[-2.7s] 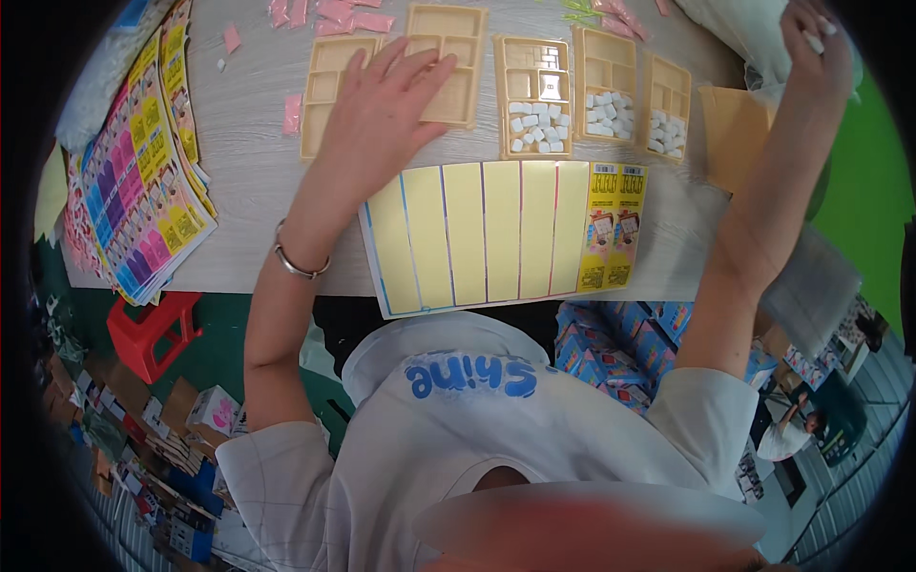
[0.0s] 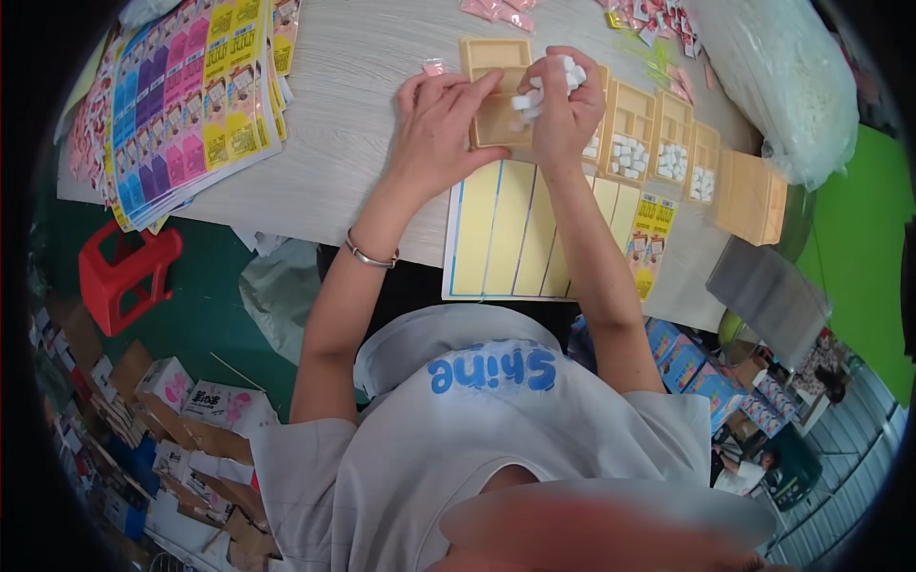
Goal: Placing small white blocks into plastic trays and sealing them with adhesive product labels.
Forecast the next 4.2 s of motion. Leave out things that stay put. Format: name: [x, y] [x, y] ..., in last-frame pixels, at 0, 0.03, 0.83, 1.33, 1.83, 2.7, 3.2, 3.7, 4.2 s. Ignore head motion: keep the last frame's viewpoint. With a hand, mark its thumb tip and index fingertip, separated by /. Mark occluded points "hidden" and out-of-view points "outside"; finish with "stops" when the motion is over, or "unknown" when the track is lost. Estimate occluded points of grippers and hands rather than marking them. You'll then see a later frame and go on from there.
handful of small white blocks: [548, 86] [538, 94] [512, 119] stops
left hand: [502, 151]/[501, 78] [503, 151]/[502, 76] [508, 153]/[505, 90] [515, 185]/[509, 120] [440, 137]/[433, 121] [472, 121]/[470, 105] [486, 120]/[487, 107] [514, 135]/[514, 124] [501, 165]/[508, 125]
right hand: [552, 58]/[549, 49] [547, 66]/[545, 56] [545, 89]/[545, 75] [600, 95]/[591, 78] [521, 121]/[521, 107] [523, 129]/[527, 111] [513, 130]/[517, 120] [538, 122]/[542, 115] [536, 144]/[533, 132]

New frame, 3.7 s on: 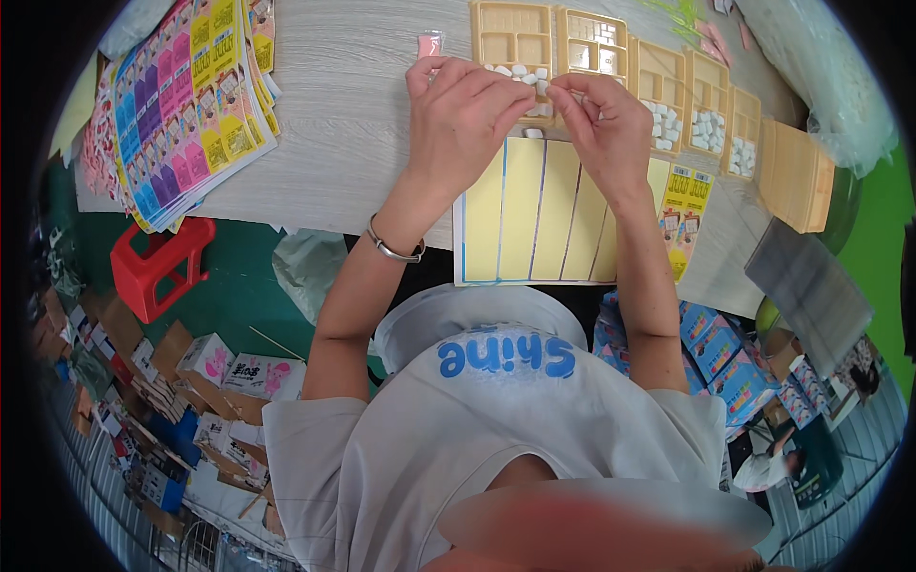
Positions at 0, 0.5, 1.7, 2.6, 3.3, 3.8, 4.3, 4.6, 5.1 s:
left hand: [525, 103]/[523, 92] [515, 136]/[518, 92] [526, 153]/[546, 85] [586, 163]/[587, 81] [598, 98]/[597, 82] [585, 79]/[586, 66] [607, 141]/[617, 66] [601, 145]/[620, 86] [644, 129]/[650, 110]
right hand: [551, 88]/[556, 81] [551, 112]/[547, 99] [532, 136]/[541, 129] [636, 111]/[637, 92] [622, 101]/[627, 83] [632, 127]/[639, 115] [689, 126]/[697, 116] [656, 150]/[660, 137] [686, 147]/[684, 134]

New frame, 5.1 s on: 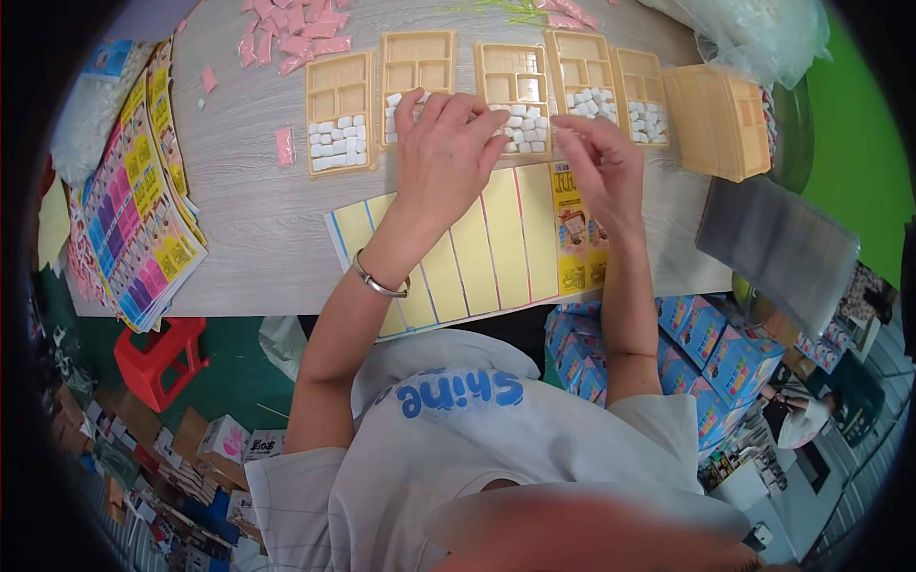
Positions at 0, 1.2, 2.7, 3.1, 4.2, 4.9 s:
left hand: [504, 140]/[503, 118] [490, 156]/[493, 149] [547, 195]/[541, 114] [405, 127]/[364, 66] [409, 124]/[405, 101] [416, 121]/[411, 99]
right hand: [556, 139]/[549, 127] [524, 138]/[527, 126] unknown

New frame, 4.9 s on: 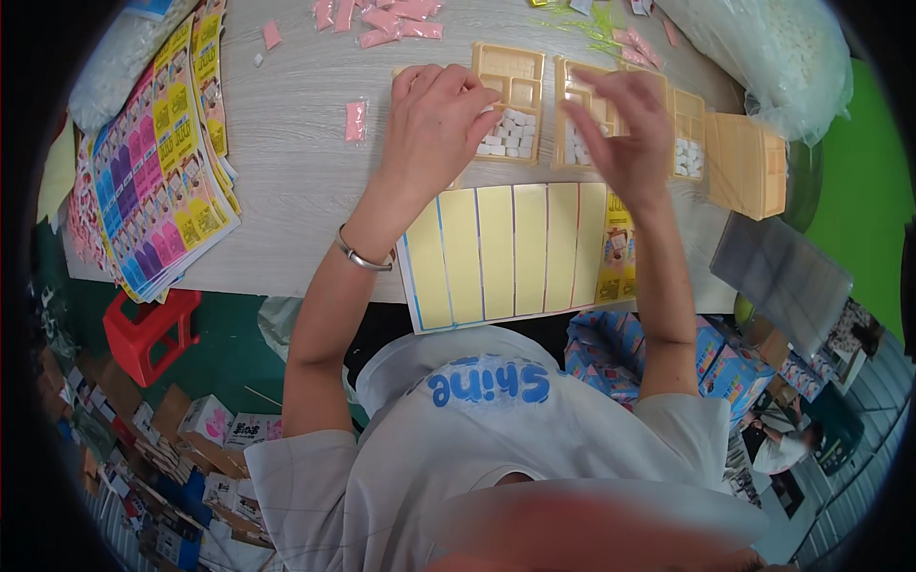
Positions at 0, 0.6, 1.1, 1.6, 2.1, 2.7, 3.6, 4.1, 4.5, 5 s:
left hand: [499, 122]/[497, 101] [510, 194]/[514, 112] [513, 165]/[518, 113] [626, 156]/[621, 143] [637, 145]/[632, 142] [638, 147]/[637, 139] [502, 155]/[509, 104] [504, 166]/[501, 92] [548, 174]/[541, 95] [485, 165]/[475, 97]
right hand: [590, 97]/[594, 77] [772, 28]/[776, 38] [816, 44]/[820, 36] [643, 124]/[647, 110] [670, 130]/[675, 116] [684, 135]/[692, 121] [569, 136]/[571, 110] [606, 140]/[602, 118] [609, 79]/[604, 59] [585, 20]/[583, 18]

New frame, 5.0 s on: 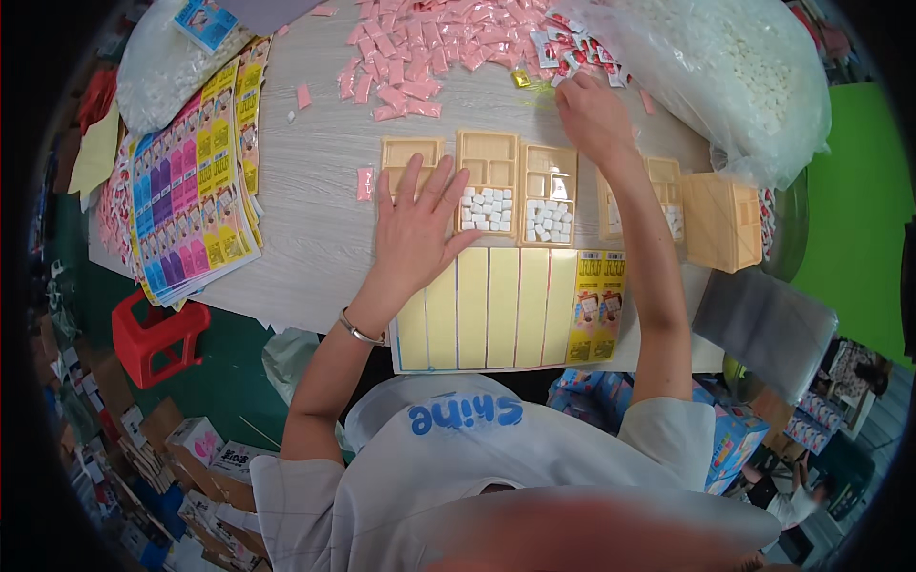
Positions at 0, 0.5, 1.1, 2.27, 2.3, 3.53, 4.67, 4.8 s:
small pink packet: hidden hidden hidden hidden hidden hidden [635, 124] [660, 160]
thin green plastic pick: [558, 86] [475, 154] stops
left hand: [472, 232]/[464, 171] [475, 243]/[470, 190] [478, 245]/[473, 194] [556, 231]/[550, 184] [555, 230]/[548, 184] [638, 231]/[631, 171] [580, 238]/[588, 184] [578, 235]/[587, 193]
right hand: [564, 97]/[564, 95] [534, 112]/[537, 106] [451, 149]/[455, 147] [595, 128]/[599, 128] [595, 127]/[599, 127] [668, 169]/[667, 164] [635, 110]/[641, 106] [660, 160]/[665, 159]

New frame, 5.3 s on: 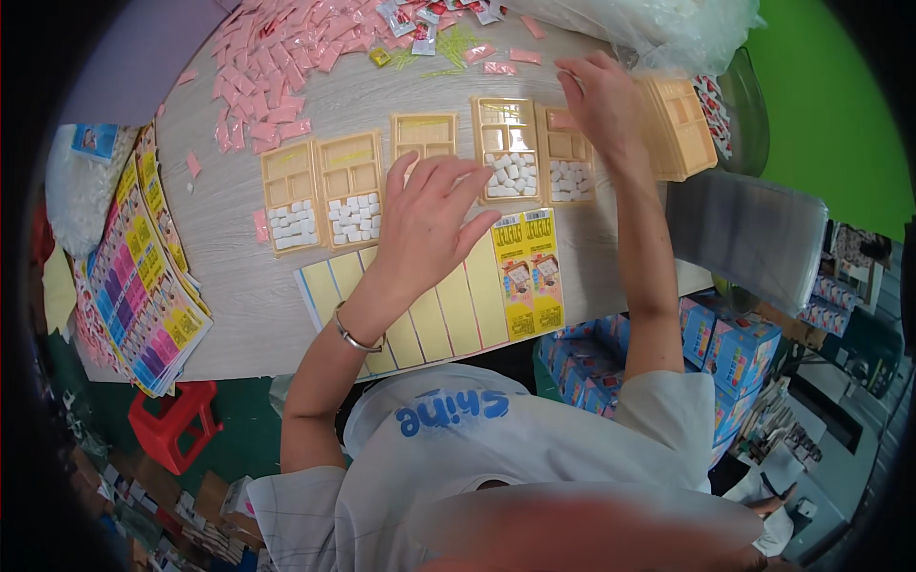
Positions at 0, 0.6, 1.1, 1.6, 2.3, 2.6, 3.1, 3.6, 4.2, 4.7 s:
small pink packet: [525, 56] [515, 76] [499, 115] stops
small pink packet: [499, 67] [499, 67] [502, 60] [432, 127] stops
small pink packet: [478, 51] [478, 51] [478, 51] [478, 51] [500, 53] [491, 53] [360, 145] [360, 145] [360, 145] hidden
small pink packet: [532, 26] [532, 26] [532, 26] [532, 26] [532, 26] [532, 26] [532, 26] [532, 26] [541, 25] [294, 165]
left hand: [493, 221]/[490, 175] [450, 303]/[452, 291] [449, 300]/[453, 290] [448, 302]/[452, 291] [476, 178]/[444, 123] [472, 169]/[431, 125] [336, 186]/[331, 165] [382, 190]/[364, 146] [298, 197]/[276, 163] [312, 217]/[296, 188]
right hand: [560, 76]/[562, 66] [531, 79]/[537, 78] [508, 62]/[521, 59] [455, 106]/[463, 99] [505, 48]/[511, 44] [501, 52]/[508, 49] [391, 124]/[398, 115] [530, 129]/[518, 113] [534, 23]/[557, 34] [307, 160]/[315, 152]

